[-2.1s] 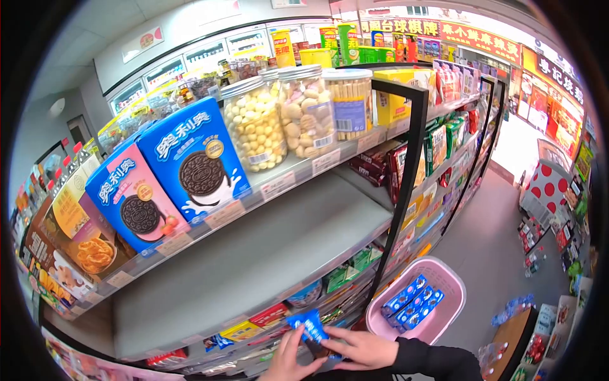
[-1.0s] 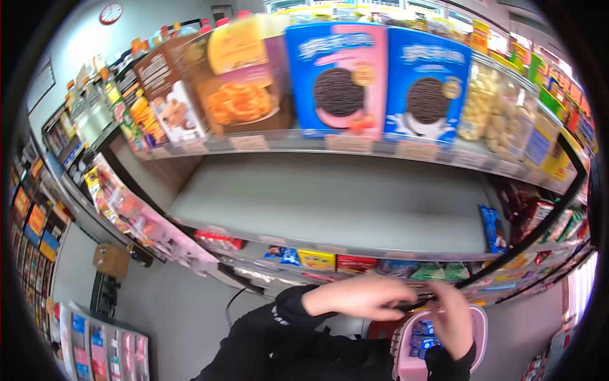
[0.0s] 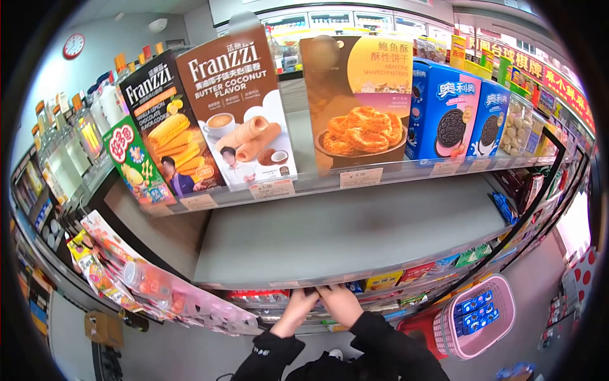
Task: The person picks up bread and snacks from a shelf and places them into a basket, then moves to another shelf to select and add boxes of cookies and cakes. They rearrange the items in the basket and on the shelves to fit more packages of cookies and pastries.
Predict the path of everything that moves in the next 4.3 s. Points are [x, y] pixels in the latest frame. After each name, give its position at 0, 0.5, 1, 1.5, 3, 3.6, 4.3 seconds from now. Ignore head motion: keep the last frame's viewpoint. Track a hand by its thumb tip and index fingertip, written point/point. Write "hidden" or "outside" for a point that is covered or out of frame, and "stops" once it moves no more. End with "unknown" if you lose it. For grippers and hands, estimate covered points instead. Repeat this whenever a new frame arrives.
blue chocolate snack packet: hidden [349, 328] [467, 299] [498, 205] [496, 210] stops
blue chocolate snack packet: hidden hidden hidden hidden hidden [345, 318] [489, 227]
left hand: [319, 293]/[314, 277] [348, 350]/[342, 318] [469, 324]/[472, 288] [508, 224]/[504, 196] [318, 316]/[312, 295] [341, 335]/[340, 308] [492, 251]/[492, 226]
right hand: [323, 299]/[318, 285] [371, 349]/[363, 334] [481, 324]/[485, 304] [521, 225]/[520, 211] [344, 290]/[340, 280] [367, 332]/[352, 318] [510, 254]/[511, 243]

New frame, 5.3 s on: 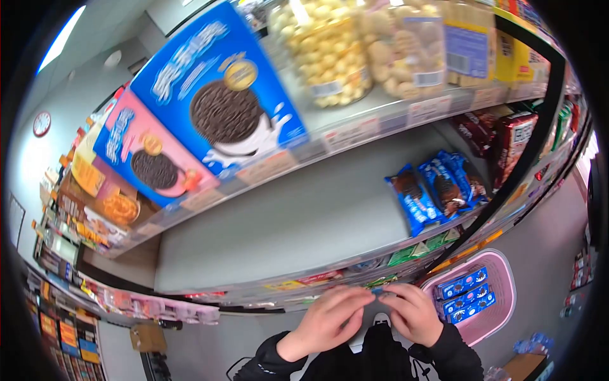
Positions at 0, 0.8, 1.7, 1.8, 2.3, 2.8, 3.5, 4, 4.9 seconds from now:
large red bag of pastries: [207, 290] [207, 290] [216, 296] [218, 303] [230, 340] [261, 327] [343, 285] [327, 230] [354, 206]
left hand: [359, 309]/[369, 291] [215, 325]/[215, 316] [206, 330]/[210, 323] [201, 327]/[207, 320] [220, 363]/[213, 342] [249, 358]/[231, 329] [312, 335]/[293, 289] [267, 245]/[280, 231] [302, 231]/[289, 206]
right hand: [393, 312]/[384, 298] [214, 304]/[219, 286] [219, 297]/[231, 288] [224, 311]/[235, 301] [237, 365]/[243, 339] [290, 368]/[294, 327] [402, 317]/[415, 265] [393, 253]/[388, 206] [425, 232]/[425, 199]

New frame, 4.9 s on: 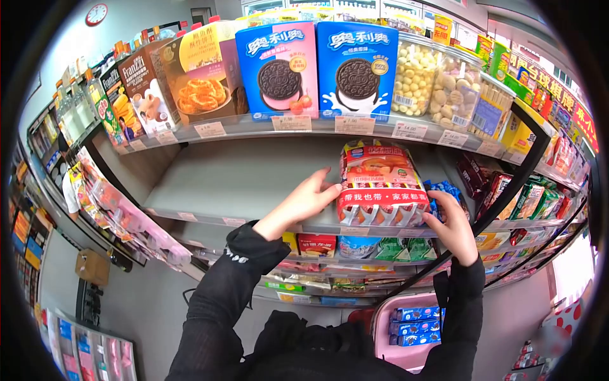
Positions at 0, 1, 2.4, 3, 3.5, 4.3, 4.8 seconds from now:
yellow egg pie box: [289, 243] [289, 243] [279, 243] [267, 254] [278, 187] [315, 158] [315, 158]
left hand: [338, 188]/[328, 171] [261, 275]/[269, 265] [273, 255]/[271, 230] [255, 274]/[259, 249] [266, 212]/[267, 163] [271, 210]/[273, 186] [274, 234]/[272, 224]
right hand: [427, 217]/[432, 195] [316, 260]/[319, 235] [288, 254]/[289, 234] [283, 272]/[273, 253] [302, 212]/[295, 174] [310, 233]/[300, 212] [285, 238]/[286, 230]

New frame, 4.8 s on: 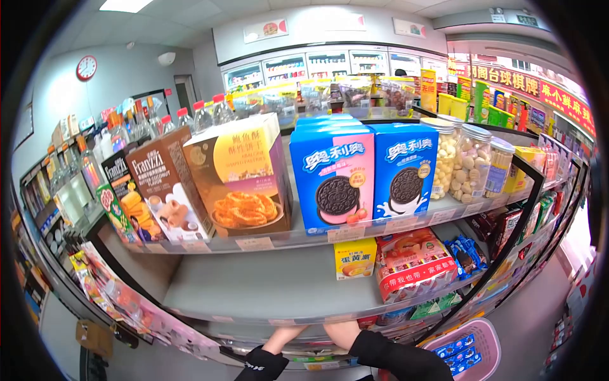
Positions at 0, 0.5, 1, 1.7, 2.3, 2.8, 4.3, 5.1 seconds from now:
yellow egg pie box: hidden hidden [302, 350] [359, 274] stops
red choco pie box: [361, 323] [361, 323] [361, 323] [361, 323] [361, 323] [361, 323] [288, 276] [313, 255]
left hand: [313, 321]/[307, 311] [306, 325]/[303, 321] [296, 368]/[283, 338] [350, 288]/[343, 266] [358, 286]/[347, 262] [344, 328]/[339, 305] [280, 285]/[267, 255] [291, 278]/[285, 258]
right hand: [328, 324]/[327, 316] [331, 338]/[326, 323] [338, 374]/[334, 342] [382, 287]/[392, 258] [379, 286]/[389, 254] [379, 333]/[379, 318] [319, 306]/[304, 282] [352, 338]/[341, 325]

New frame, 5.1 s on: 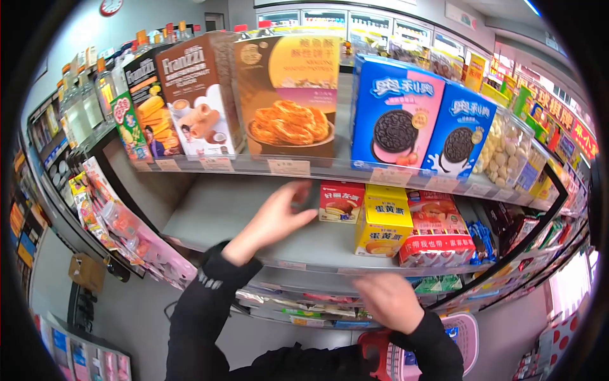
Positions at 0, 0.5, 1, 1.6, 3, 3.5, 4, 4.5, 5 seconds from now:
red choco pie box: hidden hidden [354, 284] [326, 231] [342, 207] stops
red choco pie box: hidden hidden hidden hidden hidden hidden [335, 295] [319, 238] [332, 230]
left hand: [317, 217]/[314, 194] [338, 294]/[334, 274] [350, 293]/[350, 272] [313, 257]/[304, 210] [337, 281]/[337, 268] [342, 257]/[341, 245] [320, 303]/[319, 279] [311, 265]/[290, 220] [323, 245]/[312, 210]
right hand: [368, 296]/[361, 279] [368, 277]/[367, 271] [372, 303]/[371, 284] [357, 261]/[351, 239] [350, 259]/[351, 249] [360, 272]/[360, 260] [357, 330]/[356, 315] [354, 284]/[363, 251] [349, 285]/[365, 249]

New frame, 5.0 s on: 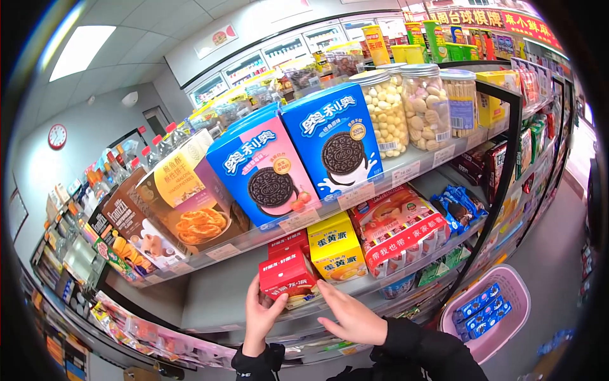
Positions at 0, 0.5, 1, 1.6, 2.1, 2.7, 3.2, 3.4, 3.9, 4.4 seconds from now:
blue snack cup with yellow lid: [398, 287] [398, 287] [398, 287] [402, 282] [388, 331] [249, 368] [204, 322] [207, 299] [235, 276] [245, 271]
left hand: [286, 296]/[266, 271] [293, 291]/[286, 278] [270, 315]/[255, 299] [393, 292]/[380, 281] [376, 351]/[357, 324] outside/[241, 360] [221, 335]/[202, 306] [224, 303]/[213, 279] [243, 276]/[234, 249] [227, 315]/[214, 297]
right hand: [320, 320]/[321, 285] [326, 326]/[325, 292] [375, 328]/[370, 305] [410, 287]/[414, 261] [404, 342]/[402, 311] [283, 380]/[271, 348] [246, 329]/[237, 307] [245, 317]/[232, 288] [244, 320]/[230, 293] [361, 336]/[360, 317]

